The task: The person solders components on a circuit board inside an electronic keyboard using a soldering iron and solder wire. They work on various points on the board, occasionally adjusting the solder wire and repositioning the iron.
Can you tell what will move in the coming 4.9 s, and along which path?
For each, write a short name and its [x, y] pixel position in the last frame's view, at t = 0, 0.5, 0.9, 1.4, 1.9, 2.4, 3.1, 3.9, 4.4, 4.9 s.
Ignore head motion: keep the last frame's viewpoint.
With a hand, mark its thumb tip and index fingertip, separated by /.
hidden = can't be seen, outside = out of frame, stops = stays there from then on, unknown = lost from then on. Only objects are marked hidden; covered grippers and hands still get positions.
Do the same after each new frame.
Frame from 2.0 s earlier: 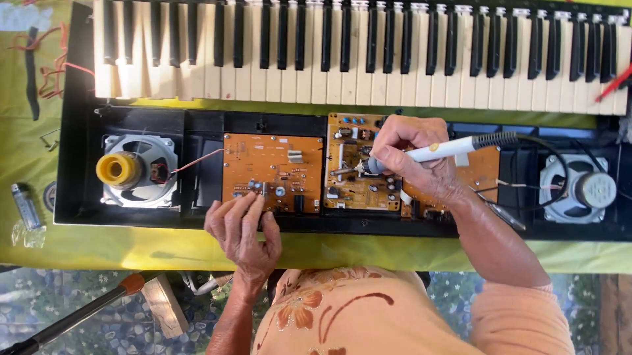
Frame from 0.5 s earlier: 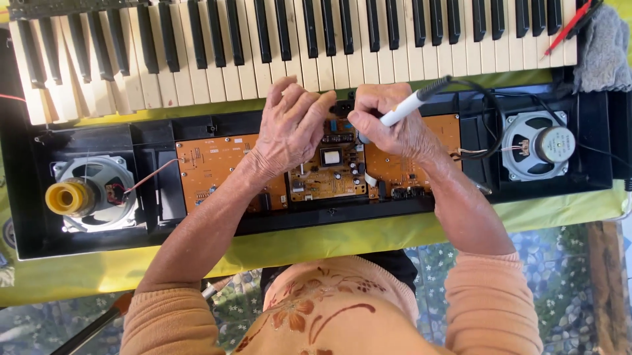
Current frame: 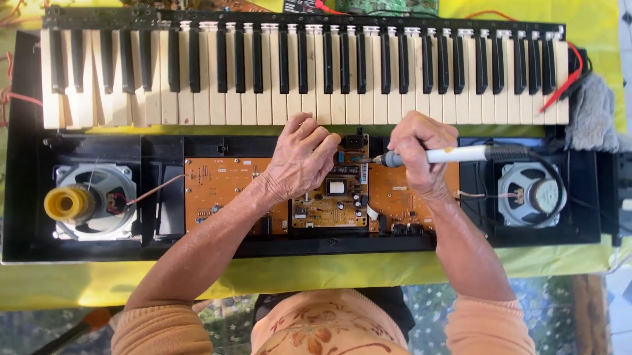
white and grey soldering iron: [444, 155] [442, 156] [431, 157] [432, 157] [443, 152] [442, 158] [418, 153] [417, 121] [428, 129] [409, 137]
left hand: [332, 147]/[335, 143] [330, 150]/[329, 149] [333, 150]/[327, 151] [333, 146]/[323, 150] [334, 145]/[321, 149] [329, 142]/[319, 147] [327, 141]/[318, 145] [319, 141]/[312, 140] stops
right hand: [397, 135]/[399, 154] [400, 128]/[403, 150] [391, 129]/[395, 151] [396, 128]/[399, 150] [400, 126]/[399, 146] [404, 136]/[396, 151] [364, 164]/[371, 152] [368, 124]/[372, 124] [378, 129]/[383, 132] [356, 140]/[362, 142]

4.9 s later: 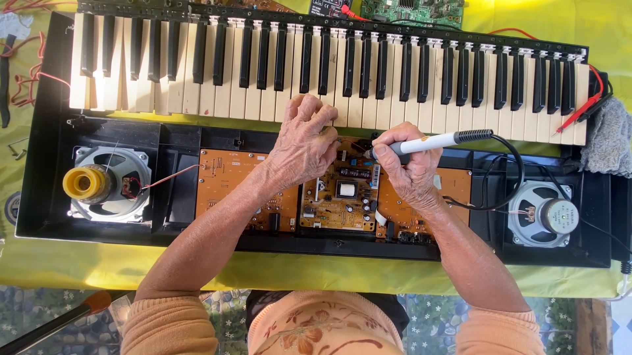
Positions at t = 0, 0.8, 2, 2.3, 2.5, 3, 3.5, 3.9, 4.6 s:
white and grey soldering iron: [427, 144] [432, 143] [442, 137] [434, 137] [434, 137] [428, 142] [424, 144] [422, 147] [415, 158]
left hand: [336, 140]/[325, 142] [337, 137]/[325, 142] [336, 142]/[325, 143] [338, 142]/[328, 145] [339, 142]/[328, 145] [327, 145]/[324, 143] [340, 143]/[340, 146] [332, 149]/[341, 144] [334, 134]/[338, 132]
right hand: [374, 142]/[379, 145] [387, 140]/[392, 149] [396, 137]/[399, 145] [387, 138]/[393, 146] [387, 137]/[392, 145] [386, 141]/[390, 148] [383, 143]/[389, 147] [378, 144]/[386, 149] [371, 154]/[379, 150]

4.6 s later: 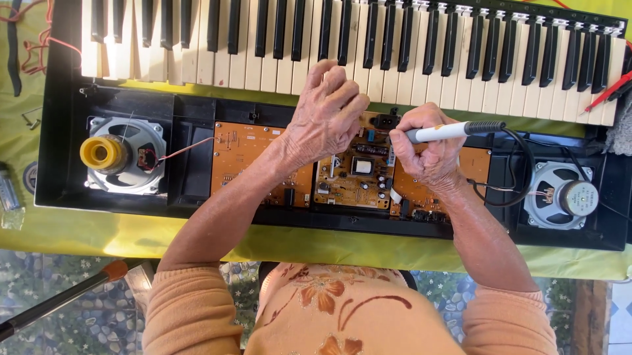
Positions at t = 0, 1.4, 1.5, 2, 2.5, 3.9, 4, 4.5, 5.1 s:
white and grey soldering iron: [439, 132] [434, 125] [434, 126] [436, 125] [430, 128] [443, 179] [442, 178] [436, 185] [431, 194]
left hand: [354, 106]/[359, 104] [511, 333]/[535, 325] [535, 346]/[558, 339] outside [424, 252]/[428, 240] [336, 199]/[327, 171] [337, 199]/[327, 171] [342, 200]/[329, 169] [341, 203]/[329, 172]
right hand: [393, 128]/[402, 124] [389, 126]/[394, 133] [390, 128]/[394, 131] [391, 126]/[396, 131] [384, 136]/[392, 133] [399, 168]/[405, 161] [397, 169]/[403, 161] [395, 174]/[399, 164] [392, 182]/[396, 167]

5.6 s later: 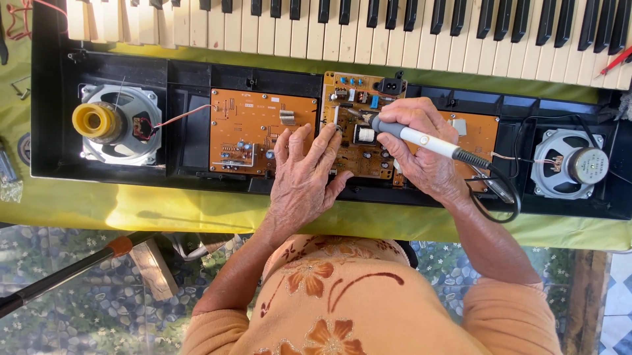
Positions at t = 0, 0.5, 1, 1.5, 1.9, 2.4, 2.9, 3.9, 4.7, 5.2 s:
white and grey soldering iron: [419, 138] [416, 121] [430, 110] [423, 119] [418, 126] [424, 122] [431, 121] [437, 116] stops
right hand: [379, 132]/[383, 115] [375, 114]/[378, 103] [387, 106]/[388, 98] [380, 113]/[385, 104] [377, 118]/[380, 107] [380, 117]/[385, 106] [382, 115]/[390, 106] [390, 111]/[397, 104] stops

